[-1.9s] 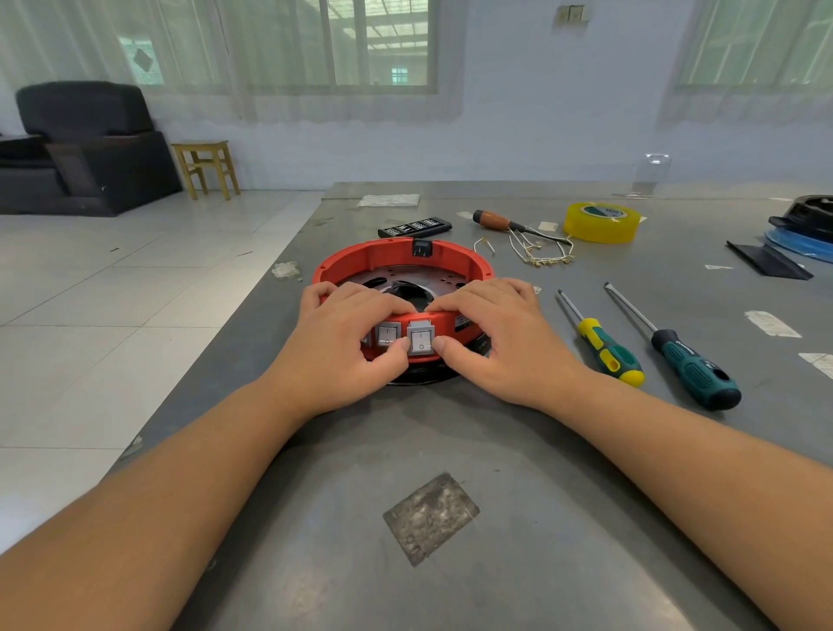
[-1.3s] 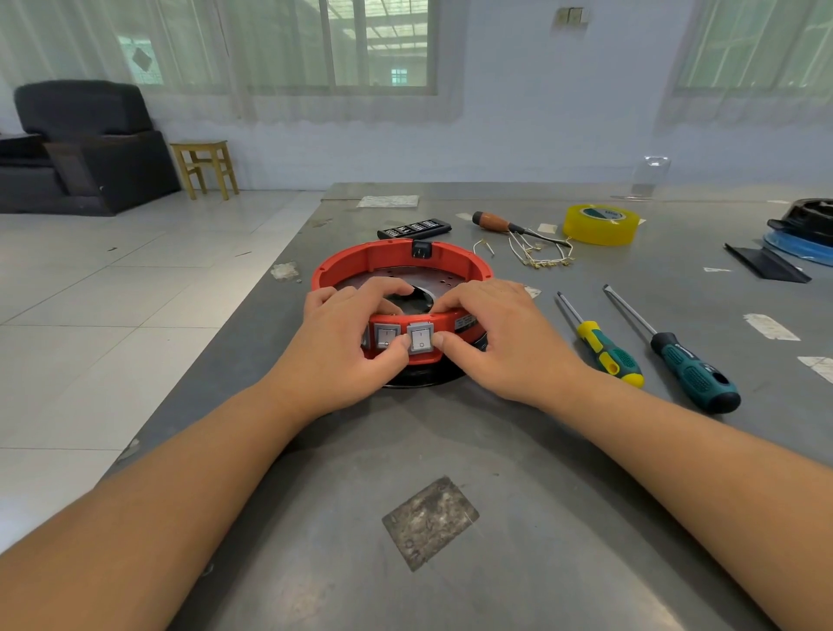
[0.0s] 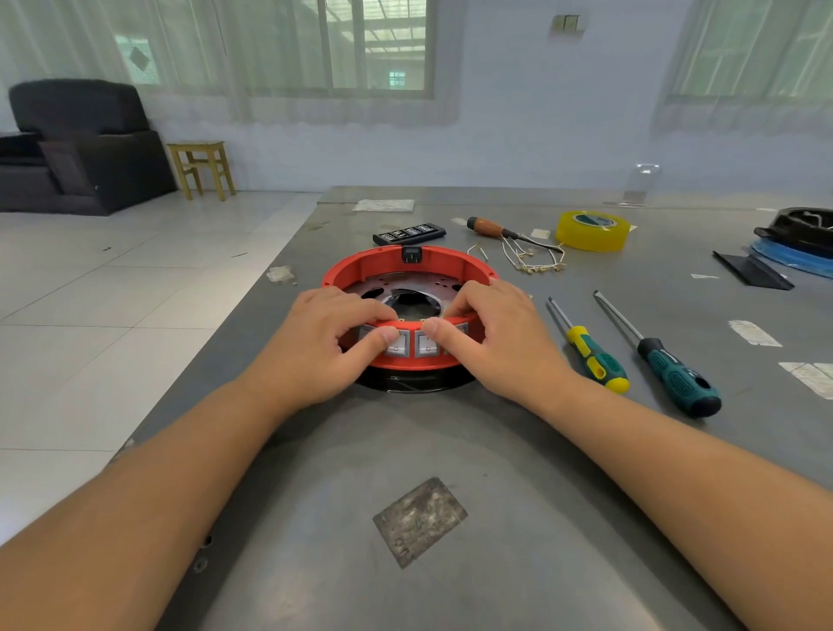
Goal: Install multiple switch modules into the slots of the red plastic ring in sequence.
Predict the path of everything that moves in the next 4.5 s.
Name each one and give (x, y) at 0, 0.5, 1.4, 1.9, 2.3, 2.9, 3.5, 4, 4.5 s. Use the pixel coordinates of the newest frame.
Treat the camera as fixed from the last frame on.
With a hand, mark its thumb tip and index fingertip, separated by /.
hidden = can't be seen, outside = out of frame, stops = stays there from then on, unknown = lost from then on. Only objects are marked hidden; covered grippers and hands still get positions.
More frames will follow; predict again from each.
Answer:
grey rocker switch module: (427, 343) (434, 342) (456, 343) stops
left hand: (390, 327)/(395, 323) (378, 330)/(386, 321) (396, 330)/(395, 326) (406, 331)/(403, 324) (401, 333)/(403, 316) (419, 332)/(409, 309) (421, 334)/(409, 313) (390, 335)/(395, 316) (358, 329)/(369, 307)
right hand: (428, 317)/(447, 322) (424, 325)/(456, 323) (410, 331)/(465, 322) (435, 335)/(459, 324) (452, 336)/(452, 327) (454, 333)/(460, 324) (447, 338)/(462, 325) (425, 339)/(461, 328) (460, 331)/(463, 329)

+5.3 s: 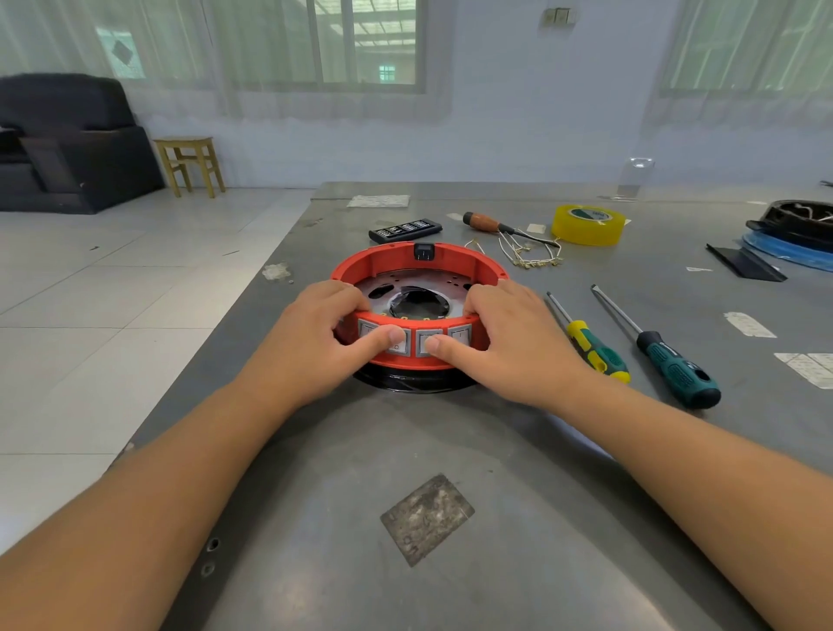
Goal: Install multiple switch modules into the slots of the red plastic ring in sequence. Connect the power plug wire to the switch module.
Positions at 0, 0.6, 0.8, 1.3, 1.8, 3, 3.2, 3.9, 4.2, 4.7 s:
red plastic ring housing with black base: (418, 312) (419, 304) (422, 305) (426, 301) (436, 299) (434, 337) (427, 344) (390, 255) (400, 233) (431, 228)
grey rocker switch module: (459, 337) (459, 337) (459, 337) (459, 337) (459, 337) (523, 360) (498, 321) (411, 186) (408, 158) (363, 151)
yellow and green screwdriver: (591, 343) (591, 343) (602, 328) (651, 295) (678, 334) (670, 341) stops
left hand: (393, 330)/(368, 326) (420, 340)/(415, 328) (422, 341)/(413, 329) (436, 335)/(419, 331) (448, 335)/(440, 306) (374, 269)/(396, 274) (348, 279)/(360, 282) (317, 274)/(309, 260) (341, 278)/(313, 258) (396, 309)/(374, 271)
right hand: (428, 336)/(466, 328) (513, 311)/(514, 291) (573, 339)/(570, 320) (637, 314)/(612, 289) (676, 331)/(651, 333) (522, 311)/(520, 280) (507, 296)/(501, 289) (484, 242)/(489, 254) (435, 282)/(473, 243) (478, 294)/(503, 238)

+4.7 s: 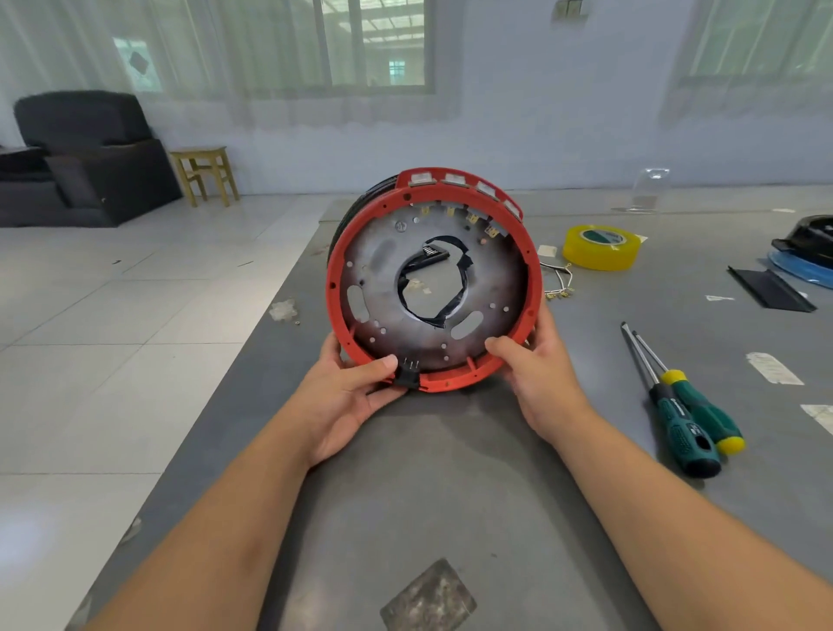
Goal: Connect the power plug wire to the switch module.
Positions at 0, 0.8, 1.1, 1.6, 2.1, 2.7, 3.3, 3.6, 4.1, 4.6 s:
red plastic ring housing with black base: (433, 280) (332, 256) (347, 256) (356, 256) (358, 257) (372, 263) (383, 263) (391, 264) (397, 265) (407, 267)
grey rocker switch module: (363, 204) (297, 193) (323, 189) (341, 187) (340, 188) (362, 192) (379, 191) (385, 192) (392, 192) (406, 193)
longer white terminal wire: (488, 275) (488, 275) (484, 272) (477, 266) (448, 327) (452, 374) (443, 285) (407, 274) (415, 285) (405, 288)
left hand: (398, 368)/(377, 322) (348, 328)/(315, 321) (352, 327)/(319, 318) (358, 329)/(324, 317) (357, 328)/(325, 318) (365, 334)/(325, 319) (372, 334)/(335, 314) (374, 335)/(339, 314) (380, 342)/(345, 318) (383, 350)/(351, 319)
right hand: (483, 348)/(509, 285) (440, 345)/(452, 335) (436, 300)/(459, 277) (468, 301)/(470, 299) (476, 329)/(464, 306) (484, 376)/(481, 368) (441, 317)/(429, 323) (403, 305)/(398, 311) (401, 324)/(405, 314) (404, 317)/(406, 309)

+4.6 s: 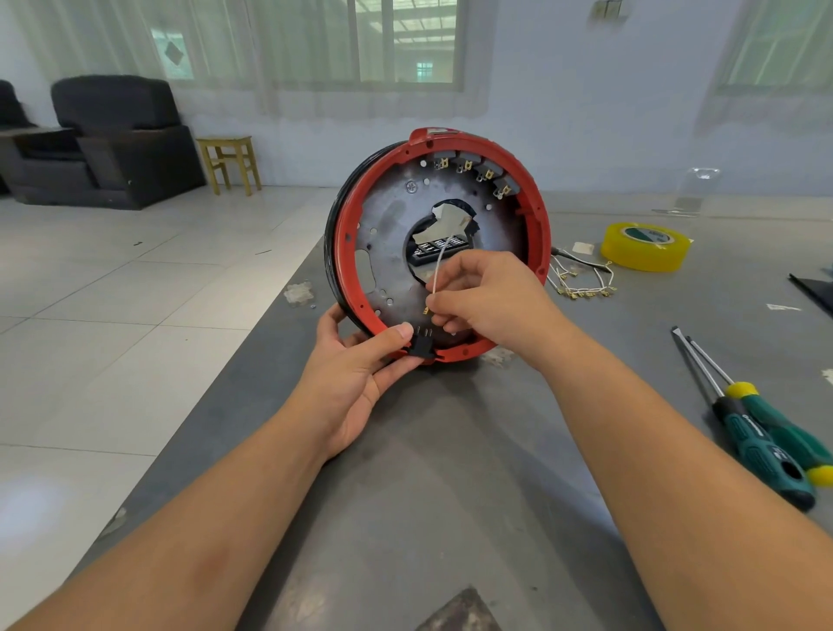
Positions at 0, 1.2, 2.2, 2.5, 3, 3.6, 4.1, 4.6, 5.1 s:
longer white terminal wire: (436, 269) (424, 280) (409, 281) (407, 283) (409, 285) (415, 284) (408, 286) (404, 281) (419, 279)
right hand: (433, 302)/(436, 293) (426, 315)/(425, 304) (414, 320)/(416, 311) (415, 321)/(415, 313) (412, 321)/(414, 314) (420, 317)/(425, 319) (414, 319)/(421, 324) (406, 302)/(413, 306) (413, 289)/(416, 297)

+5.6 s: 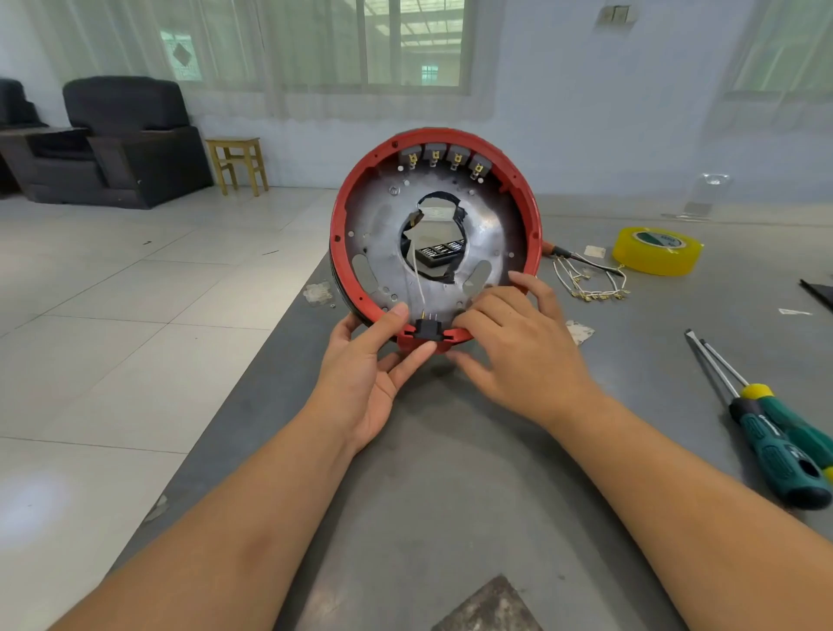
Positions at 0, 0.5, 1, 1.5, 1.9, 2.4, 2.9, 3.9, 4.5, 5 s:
red plastic ring housing with black base: (436, 238) (405, 235) (395, 231) (401, 229) (403, 233) (408, 235) (416, 239) (447, 246) stops
grey rocker switch module: (411, 156) (378, 157) (361, 158) (374, 152) (380, 154) (387, 156) (401, 159) (446, 163) stops
longer white terminal wire: (416, 271) (395, 262) (387, 258) (395, 261) (396, 261) (400, 264) (406, 267) (432, 278) stops
short white terminal wire: hidden (533, 272) (533, 272) (534, 272) (493, 325) (485, 372) (483, 381) (487, 322) (453, 281) (460, 281)
left hand: (408, 311)/(390, 302) (401, 308)/(373, 303) (397, 303)/(371, 301) (401, 303)/(368, 299) (402, 308)/(364, 299) (403, 310)/(368, 300) (405, 311)/(376, 301) (422, 315)/(383, 298) stops
right hand: (453, 344)/(467, 327) (516, 334)/(510, 314) (492, 306)/(527, 288) (504, 296)/(530, 299) (501, 348)/(499, 356) (545, 377)/(520, 370) (502, 374)/(503, 379) (476, 344)/(484, 342) (444, 301)/(454, 293) (452, 301)/(461, 289)

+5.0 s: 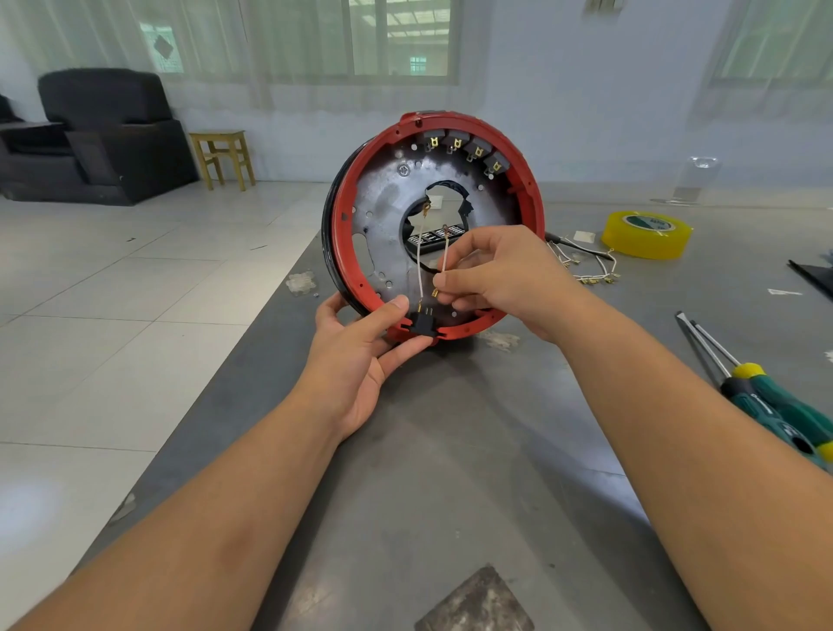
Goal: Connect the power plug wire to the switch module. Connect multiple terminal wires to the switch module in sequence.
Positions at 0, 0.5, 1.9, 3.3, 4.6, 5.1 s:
red plastic ring housing with black base: (435, 226) (440, 226) (440, 227) (426, 256) (398, 323) (398, 323)
grey rocker switch module: (433, 141) (441, 139) (439, 140) (401, 180) (373, 263) (373, 263)
longer white terminal wire: (419, 259) (422, 260) (418, 261) (402, 266) (380, 306) (380, 306)
short white terminal wire: (444, 263) (436, 269) (424, 274) (415, 282) (394, 321) (394, 321)
left hand: (408, 303)/(369, 285) (409, 304)/(372, 286) (406, 305)/(371, 284) (399, 299)/(342, 266) (547, 361)/(563, 336) (602, 381)/(595, 350)
right hand: (435, 285)/(445, 272) (433, 291)/(441, 281) (418, 304)/(434, 309) (496, 279)/(511, 286) (595, 344)/(573, 331) (611, 270)/(624, 274)

